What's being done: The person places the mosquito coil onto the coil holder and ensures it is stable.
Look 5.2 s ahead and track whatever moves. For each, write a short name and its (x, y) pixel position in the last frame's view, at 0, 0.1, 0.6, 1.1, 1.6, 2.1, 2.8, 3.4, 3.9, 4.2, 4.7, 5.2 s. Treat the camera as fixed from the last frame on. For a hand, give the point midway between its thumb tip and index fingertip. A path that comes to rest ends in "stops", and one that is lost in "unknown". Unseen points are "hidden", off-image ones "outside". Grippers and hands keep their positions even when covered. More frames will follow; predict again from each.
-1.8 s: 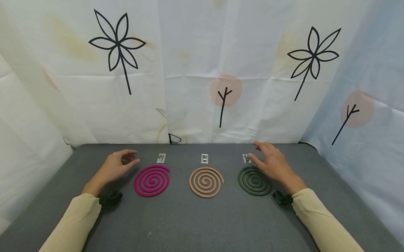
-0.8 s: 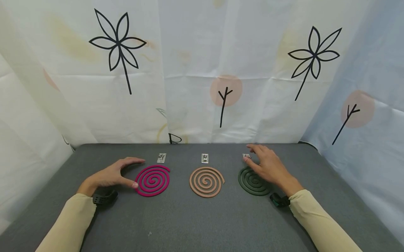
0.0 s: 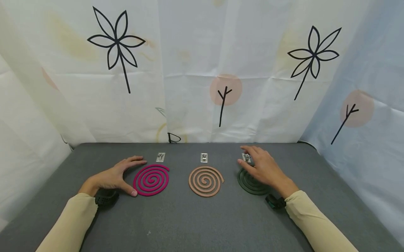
right hand: (240, 155) (240, 155) (237, 155) (212, 157) (181, 163) (164, 170) (156, 174) (157, 177) stops

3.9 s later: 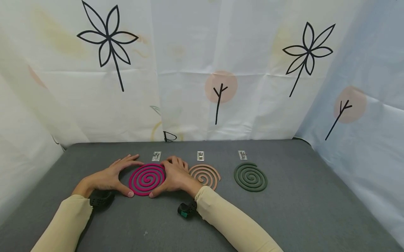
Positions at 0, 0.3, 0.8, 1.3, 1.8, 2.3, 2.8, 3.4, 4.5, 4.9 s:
pink spiral mosquito coil: (147, 180) (147, 179) (147, 179) (146, 177) (146, 175) (146, 170) (145, 164) (144, 154) (149, 145) (151, 144)
left hand: (136, 180) (136, 180) (139, 173) (138, 167) (136, 163) (136, 160) (134, 154) (129, 144) (135, 141) (137, 140)
right hand: (153, 179) (152, 179) (152, 178) (151, 177) (151, 174) (152, 169) (154, 157) (153, 149) (158, 139) (160, 138)

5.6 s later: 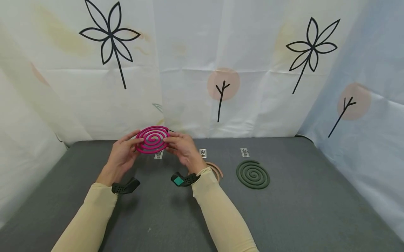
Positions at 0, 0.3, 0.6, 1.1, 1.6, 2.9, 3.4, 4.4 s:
pink spiral mosquito coil: (153, 139) (152, 141) (152, 143) (153, 145) (155, 148) stops
left hand: (139, 132) (138, 134) (138, 137) (140, 141) (142, 144) (143, 147) stops
right hand: (162, 136) (161, 140) (161, 141) (162, 142) (162, 146) (165, 148) stops

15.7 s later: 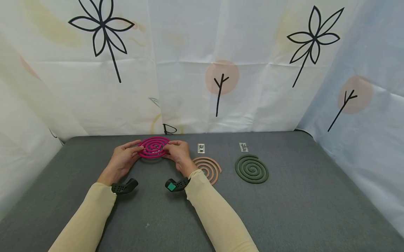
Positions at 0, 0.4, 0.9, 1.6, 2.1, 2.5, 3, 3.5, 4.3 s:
left hand: (140, 144) (139, 144) (139, 143) (137, 144) (135, 144) (131, 144) (127, 144) (121, 141) (130, 128)
right hand: (163, 145) (163, 145) (163, 145) (164, 145) (166, 144) (167, 143) (170, 141) (172, 139) (178, 131)

